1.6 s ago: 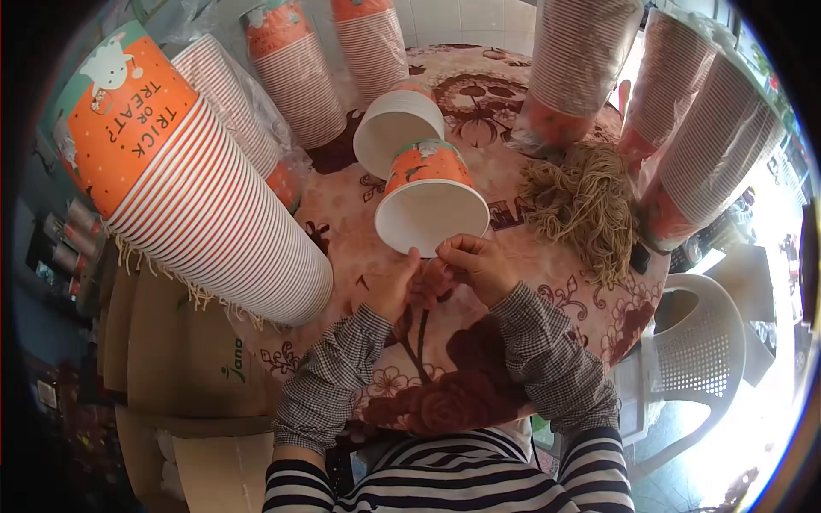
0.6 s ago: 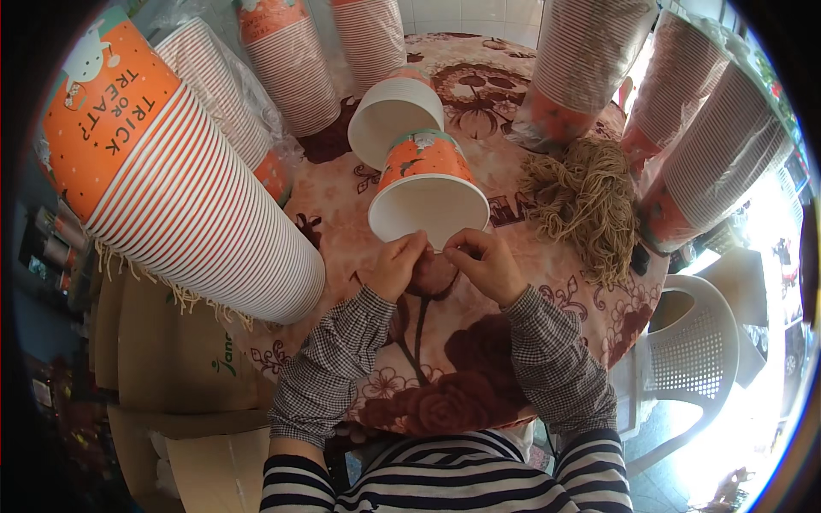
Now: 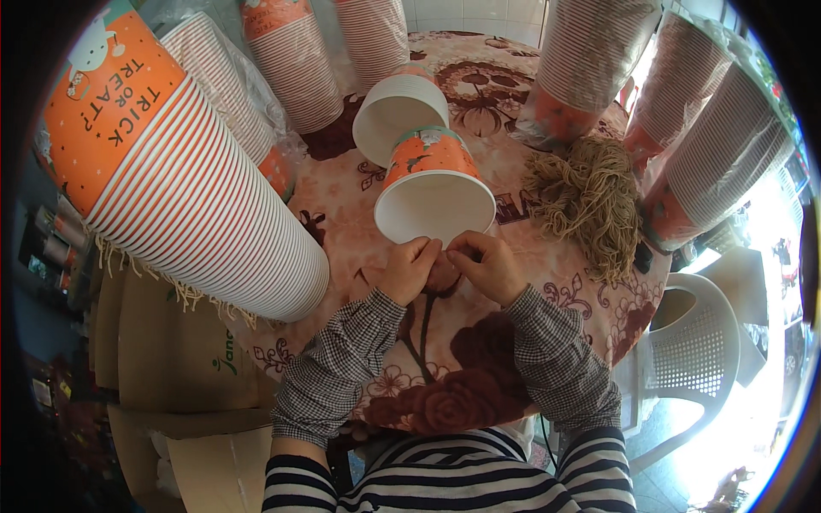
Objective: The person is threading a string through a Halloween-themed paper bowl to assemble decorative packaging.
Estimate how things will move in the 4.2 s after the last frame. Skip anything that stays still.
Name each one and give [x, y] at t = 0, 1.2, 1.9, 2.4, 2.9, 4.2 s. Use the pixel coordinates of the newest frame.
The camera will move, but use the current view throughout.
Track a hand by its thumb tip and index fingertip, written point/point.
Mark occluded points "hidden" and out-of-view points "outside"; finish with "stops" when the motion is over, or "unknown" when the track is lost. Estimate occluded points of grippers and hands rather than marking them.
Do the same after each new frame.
orange Halloween paper bowl: [434, 189] [435, 189] [433, 187] [434, 189] [435, 187] [411, 184]
left hand: [439, 240]/[441, 260] [441, 244]/[444, 254] [445, 246]/[442, 251] [440, 243]/[442, 256] [441, 248]/[441, 247] [432, 248]/[427, 233]

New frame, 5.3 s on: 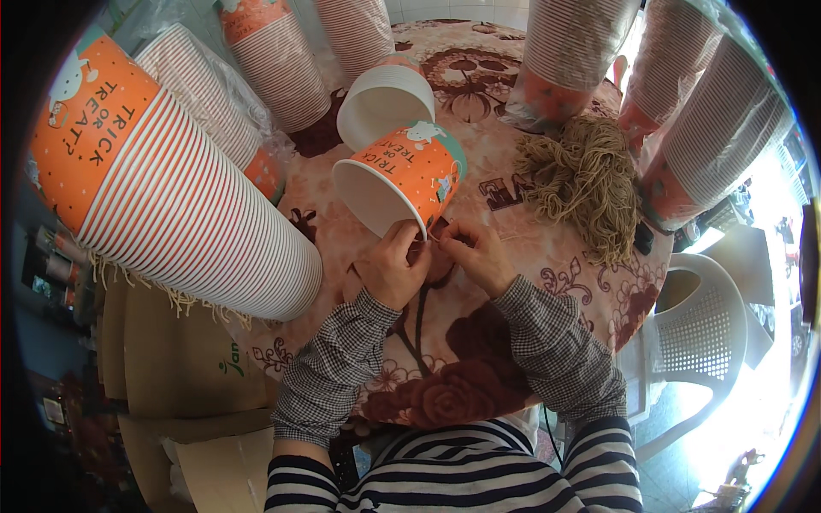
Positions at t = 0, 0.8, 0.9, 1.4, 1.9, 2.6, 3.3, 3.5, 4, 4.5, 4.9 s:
orange Halloween paper bowl: [400, 178] [404, 179] [404, 180] [375, 182] [373, 184] [373, 179] [389, 183] [395, 181] [392, 183] [393, 182] [382, 187]
piece of twine string: [435, 237] [438, 235] [439, 236] [430, 229] [436, 228] [447, 220] [457, 224] [456, 217] [449, 221] [456, 221] [459, 211]
left hand: [426, 243]/[423, 226] [432, 247]/[430, 234] [434, 246]/[431, 237] [428, 225]/[421, 222] [435, 237]/[430, 229] [437, 212]/[436, 206] [451, 228]/[452, 220] [442, 218]/[447, 221] [437, 214]/[444, 219] [448, 223]/[452, 217] [441, 215]/[443, 211]
right hand: [447, 243]/[445, 240] [443, 239]/[442, 237] [443, 239]/[443, 236] [441, 237]/[436, 217] [443, 242]/[431, 209] [454, 236]/[452, 218] [466, 223]/[464, 212] [469, 214]/[471, 210] [459, 224]/[457, 219] [466, 220]/[470, 215] [480, 210]/[483, 206]

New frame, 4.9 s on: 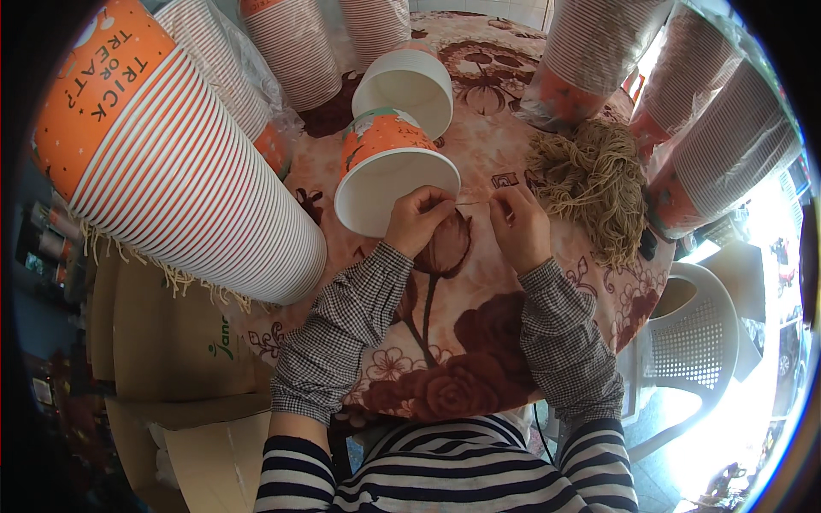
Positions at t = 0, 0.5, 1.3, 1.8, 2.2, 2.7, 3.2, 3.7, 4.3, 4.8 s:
piece of twine string: [472, 203] [472, 216] [465, 213] stops
left hand: [453, 205]/[454, 201] [469, 220]/[470, 212] [461, 213]/[461, 209] [459, 211]/[460, 208] [460, 213]/[460, 208] [459, 215]/[460, 209] [461, 215]/[460, 215] [457, 209]/[461, 214] [454, 207]/[458, 212] [452, 215]/[451, 213]
right hand: [494, 203]/[497, 199] [480, 217]/[479, 209] [469, 218]/[470, 218] [470, 220]/[472, 215] [471, 223]/[473, 215] [473, 221]/[474, 212] [471, 220]/[472, 210] [470, 214]/[464, 198] [466, 221]/[468, 209] [471, 219]/[474, 213]

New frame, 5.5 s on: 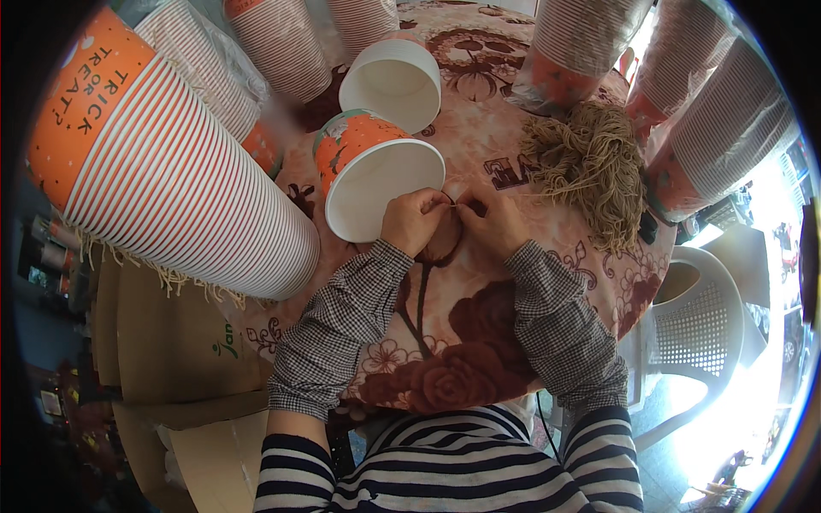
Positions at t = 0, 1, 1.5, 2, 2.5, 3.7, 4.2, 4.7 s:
orange Halloween paper bowl: [378, 173] [392, 169] [392, 167] [389, 169] [371, 167] [378, 173] [370, 180] [374, 152]
piece of twine string: [454, 205] [459, 206] [459, 209] [469, 206] [451, 202] [452, 206] [438, 208] [433, 212]
left hand: [448, 207]/[444, 201] [448, 212]/[443, 204] [452, 214]/[451, 206] [454, 214]/[451, 209] [431, 201]/[429, 199] [439, 204]/[439, 198] [438, 204]/[449, 205] [428, 201]/[434, 205]
right hand: [465, 210]/[468, 203] [475, 206]/[480, 201] [465, 216]/[466, 206] [487, 203]/[485, 194] [512, 186]/[511, 176] [460, 212]/[459, 210] [452, 218]/[455, 218] [443, 229]/[446, 228]

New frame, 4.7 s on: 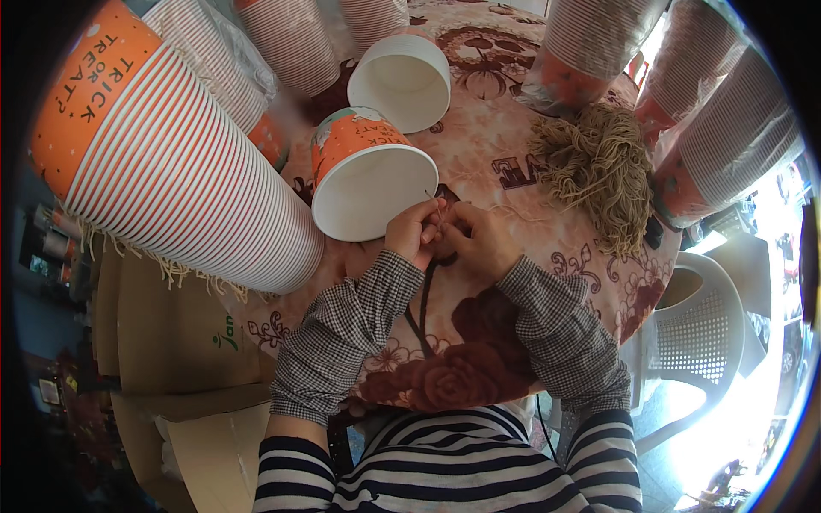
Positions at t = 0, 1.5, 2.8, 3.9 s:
piece of twine string: [440, 209] [474, 208] [454, 219] [455, 210]
left hand: [435, 198]/[440, 202] [450, 208]/[457, 220] [449, 219]/[450, 234] [449, 215]/[445, 220]
right hand: [449, 227]/[452, 226] [495, 186]/[488, 186] [464, 217]/[460, 215] [459, 224]/[459, 221]

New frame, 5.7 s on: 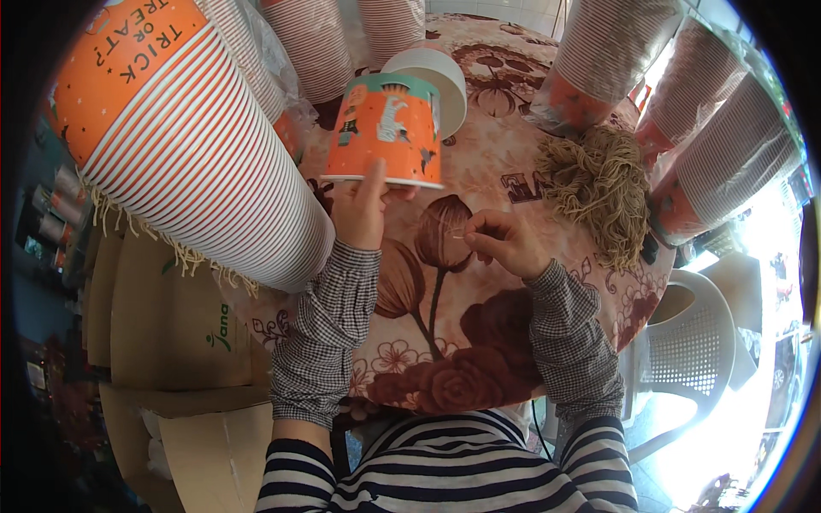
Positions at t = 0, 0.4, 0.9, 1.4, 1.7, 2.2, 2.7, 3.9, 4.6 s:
orange Halloween paper bowl: [385, 133] [421, 153] [443, 157] [401, 147] [426, 151] [443, 159] [446, 152] [447, 159] [445, 159]
piece of twine string: [459, 236] [446, 236] [472, 219] [452, 217] [455, 215] [472, 202] [470, 199] [475, 207] [475, 207]
left hand: [377, 157]/[396, 158] [451, 204]/[447, 193] [438, 221]/[448, 205] [429, 202]/[428, 182] [440, 211]/[433, 187] [454, 232]/[457, 198] [448, 224]/[453, 205] [460, 231]/[459, 220] [457, 231]/[458, 215]
right hand: [471, 235]/[468, 235] [458, 245]/[455, 237] [483, 213]/[482, 209] [467, 218]/[466, 211] [468, 217]/[467, 211] [482, 209]/[481, 205] stops

